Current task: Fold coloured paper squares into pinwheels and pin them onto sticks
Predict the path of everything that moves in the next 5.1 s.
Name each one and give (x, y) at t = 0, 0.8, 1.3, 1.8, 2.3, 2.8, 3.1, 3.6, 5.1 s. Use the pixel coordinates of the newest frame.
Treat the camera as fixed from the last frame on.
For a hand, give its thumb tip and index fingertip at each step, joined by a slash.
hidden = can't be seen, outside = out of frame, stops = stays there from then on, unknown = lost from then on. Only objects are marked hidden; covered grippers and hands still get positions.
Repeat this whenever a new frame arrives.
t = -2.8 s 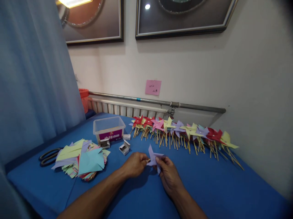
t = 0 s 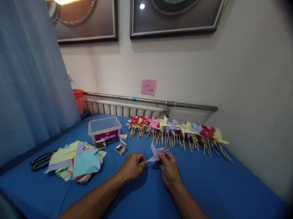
purple paper pinwheel on a stick: (157, 154) (143, 138) (144, 138) (145, 138) (148, 138) (147, 138) (148, 137) (144, 138) (149, 140)
left hand: (144, 162)/(145, 165) (145, 158)/(142, 159) (147, 159)/(143, 160) (148, 159)/(144, 161) stops
right hand: (157, 151)/(161, 153) (145, 162)/(144, 166) (145, 163)/(146, 169) (146, 163)/(145, 168) (146, 163)/(145, 167) (147, 163)/(145, 167) stops

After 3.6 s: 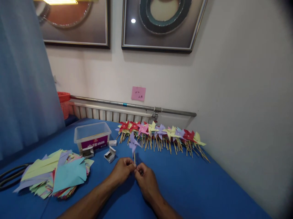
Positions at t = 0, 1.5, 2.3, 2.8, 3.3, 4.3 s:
purple paper pinwheel on a stick: (133, 144) (139, 145) (136, 146) (134, 146) (135, 144) (162, 131)
right hand: (136, 170)/(136, 174) (136, 170)/(135, 174) (136, 170)/(135, 173) (136, 169)/(135, 173) (137, 168)/(136, 173) (165, 145)/(163, 148)

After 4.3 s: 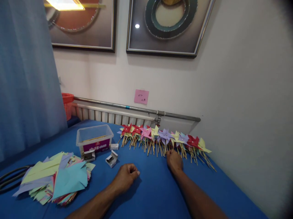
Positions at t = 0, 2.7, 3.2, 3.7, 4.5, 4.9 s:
light blue pinwheel paper: (70, 179) (69, 175) (64, 151) (127, 175) (141, 170) (140, 169)
left hand: (140, 172)/(136, 175) (49, 175)/(53, 173) (54, 159)/(56, 159) (119, 170)/(114, 170) (139, 163)/(133, 165) (139, 163)/(134, 165)

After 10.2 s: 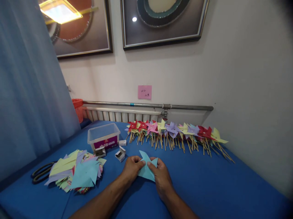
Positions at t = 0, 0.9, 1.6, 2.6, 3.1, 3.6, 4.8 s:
light blue pinwheel paper: (147, 166) (146, 166) (145, 164) (146, 165) (147, 165) (147, 165) (142, 161)
left hand: (148, 161)/(142, 165) (147, 162)/(139, 164) (144, 160)/(139, 162) (148, 161)/(142, 164) (147, 160)/(141, 164) (148, 161)/(143, 165) (142, 158)/(136, 159)

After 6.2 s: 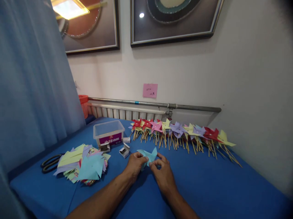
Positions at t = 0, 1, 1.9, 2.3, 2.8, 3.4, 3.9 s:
light blue pinwheel paper: (148, 158) (150, 159) (152, 161) stops
small open white pin box: (125, 151) (125, 151) (125, 151) (129, 150) (134, 149) (134, 154) (131, 154)
left hand: (149, 158)/(145, 159) (150, 158)/(146, 159) (152, 161)/(147, 164) (131, 146)/(131, 144) (134, 155)/(134, 147) (129, 148)/(130, 151) (130, 158)/(132, 160)
right hand: (151, 162)/(151, 167) (152, 156)/(153, 154) (150, 160)/(149, 159) (154, 157)/(152, 158) stops

